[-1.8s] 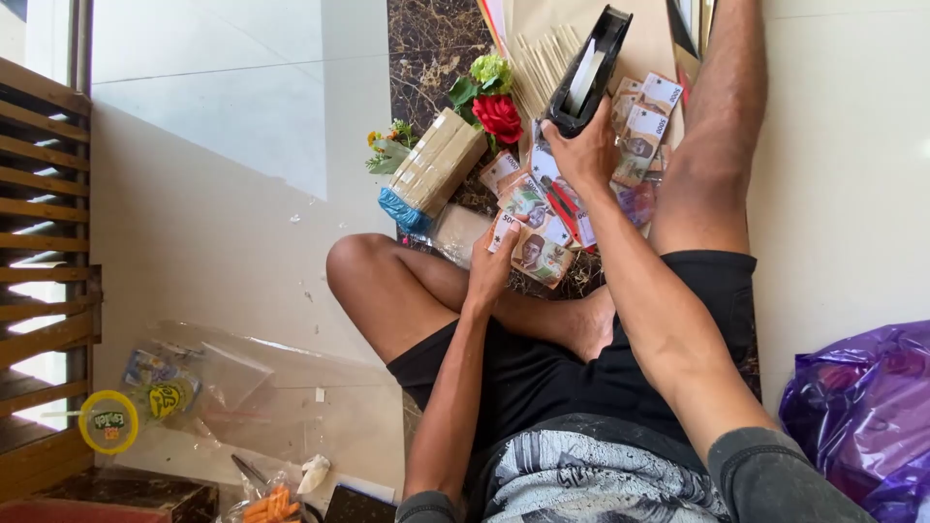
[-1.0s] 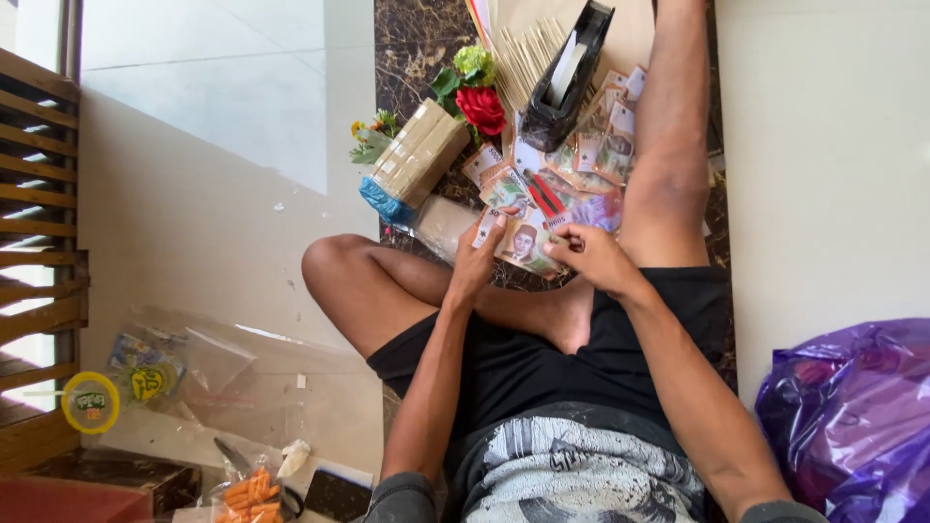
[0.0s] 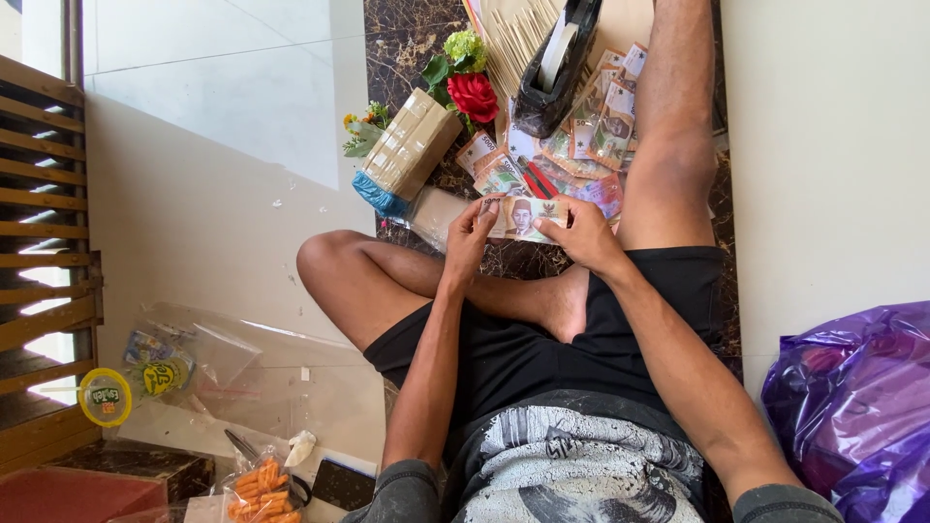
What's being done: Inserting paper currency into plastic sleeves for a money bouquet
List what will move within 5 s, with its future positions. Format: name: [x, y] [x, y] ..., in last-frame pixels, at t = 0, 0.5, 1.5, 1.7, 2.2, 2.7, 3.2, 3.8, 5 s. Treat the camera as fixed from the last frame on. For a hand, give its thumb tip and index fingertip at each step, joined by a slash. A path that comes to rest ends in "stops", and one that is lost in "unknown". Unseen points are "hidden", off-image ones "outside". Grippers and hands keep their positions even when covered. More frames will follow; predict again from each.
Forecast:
5000 rupiah banknote: [525, 218] [560, 195] [552, 200] [552, 204] [529, 222] [529, 235] stops
clear plastic sleeve: hidden [464, 226] [459, 221] [470, 225] [505, 212] [475, 197] [462, 204] [460, 210] [507, 184]
left hand: [497, 207]/[499, 195] [460, 197]/[463, 187] [465, 211]/[465, 209] [459, 220]/[466, 210] [523, 234]/[525, 226] [477, 205]/[479, 200] [454, 204]/[458, 197] [449, 205]/[455, 197] [515, 222]/[519, 222]
right hand: [538, 222]/[542, 217] [563, 200]/[569, 192] [560, 209]/[578, 169] [557, 208]/[543, 197] [523, 227]/[525, 220] [532, 233]/[533, 236] [533, 242]/[528, 240] [548, 234]/[540, 216] [536, 222]/[535, 223]

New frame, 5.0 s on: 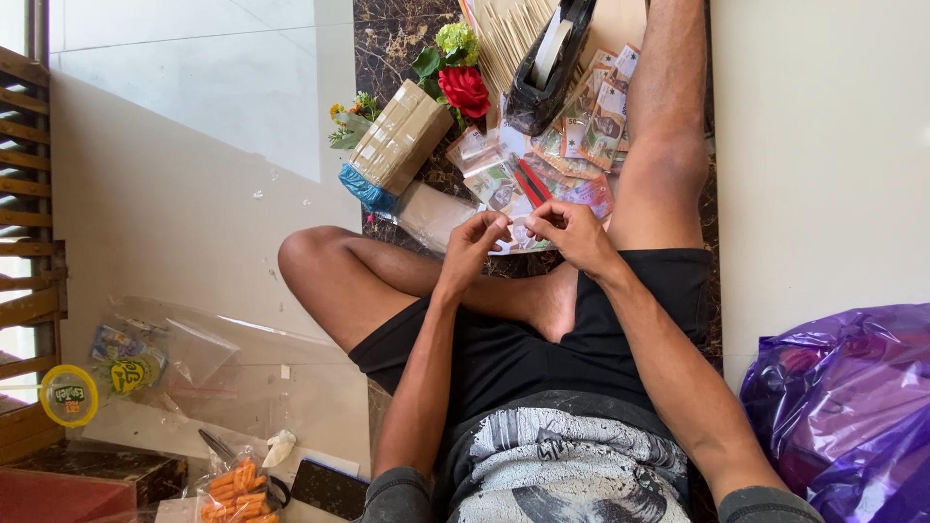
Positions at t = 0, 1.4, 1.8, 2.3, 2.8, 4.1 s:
left hand: [505, 220]/[508, 220] [497, 213]/[502, 214] [507, 219]/[514, 218] [507, 216]/[516, 217] [508, 218]/[517, 220] [489, 208]/[500, 215]
right hand: [526, 220]/[524, 221] [533, 211]/[532, 209] [515, 224]/[520, 217] [516, 221]/[522, 221] [519, 225]/[524, 222] [523, 213]/[531, 204]

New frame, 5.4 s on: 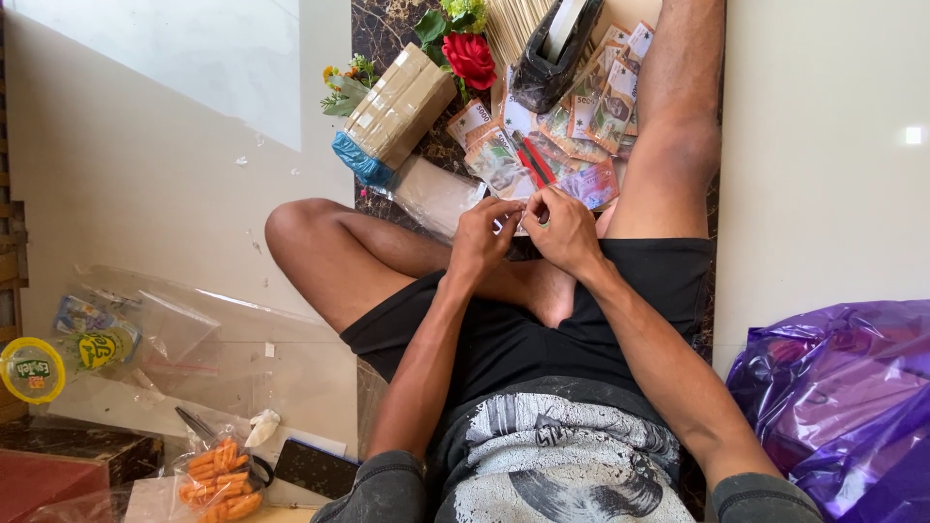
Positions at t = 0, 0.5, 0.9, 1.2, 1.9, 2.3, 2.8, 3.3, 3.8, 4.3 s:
clear plastic sleeve: [507, 179] [513, 176] [507, 174] [511, 219] [512, 225] [506, 227] [513, 222] [507, 225] [510, 221] [509, 166]
left hand: [519, 216]/[523, 206] [512, 210]/[518, 196] [516, 200]/[520, 195] [515, 199]/[521, 193] [518, 202]/[523, 194] [507, 191]/[514, 183] [517, 200]/[521, 191] [507, 194]/[516, 187] [511, 195]/[518, 186] [504, 191]/[512, 181]
right hand: [526, 214]/[532, 214] [537, 190]/[537, 185] [521, 206]/[531, 203] [491, 248]/[519, 259] [491, 255]/[513, 261] [489, 269]/[507, 270] [486, 250]/[510, 254] [480, 264]/[500, 268] [480, 257]/[502, 262] [536, 204]/[545, 191]

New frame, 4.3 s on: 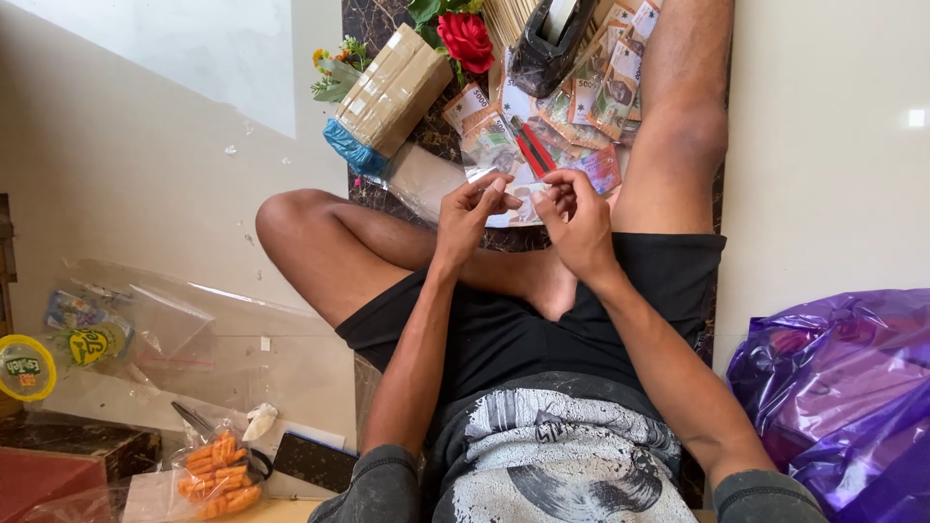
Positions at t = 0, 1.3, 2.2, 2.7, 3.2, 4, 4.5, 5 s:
clear plastic sleeve: [507, 157] [539, 238] [528, 221] [521, 228] [516, 230] stops
left hand: [502, 183]/[510, 173] [519, 235]/[524, 242] [502, 188]/[508, 186] [515, 200]/[519, 202] [513, 202]/[518, 206] [516, 203]/[515, 209] [508, 197]/[510, 203] [516, 206]/[514, 212]
right hand: [535, 196]/[545, 183] [549, 190]/[560, 159] [538, 194]/[549, 193] [498, 244]/[517, 249] [492, 252]/[514, 255] [490, 252]/[510, 256] [485, 255]/[502, 255] [485, 259]/[502, 254]

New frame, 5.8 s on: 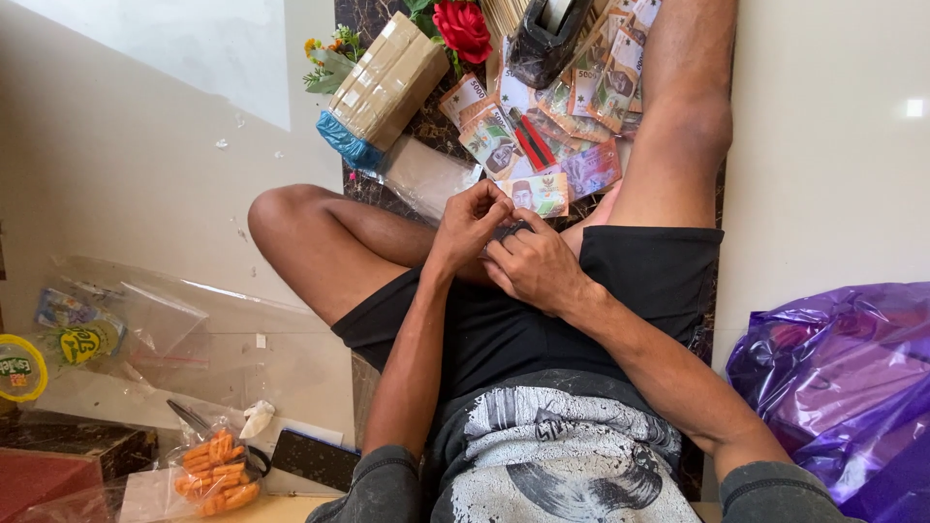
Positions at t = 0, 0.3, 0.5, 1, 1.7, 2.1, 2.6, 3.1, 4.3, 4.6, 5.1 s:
clear plastic sleeve: [509, 227] [509, 228] [506, 230] [523, 227] [531, 222] [526, 224] stops
left hand: [511, 203]/[511, 208] [511, 205]/[511, 210] [496, 194]/[497, 199] [513, 196]/[515, 196] [519, 203]/[521, 200] [530, 204]/[531, 200] [526, 202]/[531, 202] [530, 215]/[535, 215] [519, 198]/[526, 201] [521, 205]/[527, 204] [525, 206]/[531, 203]
right hand: [483, 257]/[497, 250] [485, 265]/[499, 254] [487, 269]/[498, 256] [532, 200]/[534, 199] [542, 188]/[540, 194] [531, 194]/[533, 199] [512, 247]/[532, 254] [503, 257]/[525, 255] [501, 270]/[518, 263] [499, 257]/[516, 251] [495, 261]/[511, 253]

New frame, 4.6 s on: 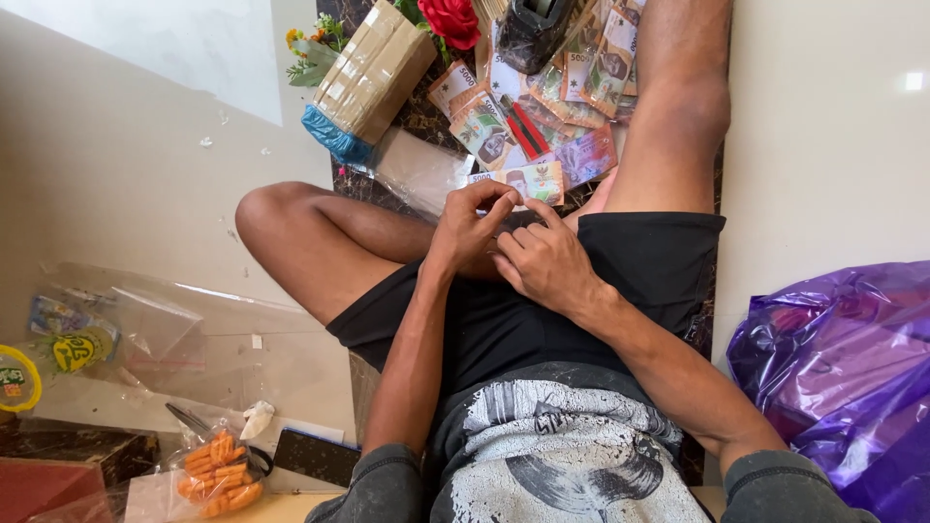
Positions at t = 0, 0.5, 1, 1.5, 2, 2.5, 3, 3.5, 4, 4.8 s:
left hand: [513, 197]/[519, 196] [517, 198]/[524, 195] [516, 198]/[522, 198] [503, 179]/[514, 178] [518, 191]/[520, 180] [510, 184]/[518, 179] [509, 179]/[521, 172] [513, 186]/[530, 186] [509, 179]/[523, 177] [515, 190]/[531, 188]
right hand: [493, 251]/[510, 244] [488, 255]/[505, 246] [489, 260]/[504, 249] [509, 228]/[516, 238] [486, 251]/[496, 257] [478, 263]/[494, 257] [481, 255]/[499, 248] [476, 266]/[494, 259] [475, 258]/[490, 255] [474, 269]/[487, 268]

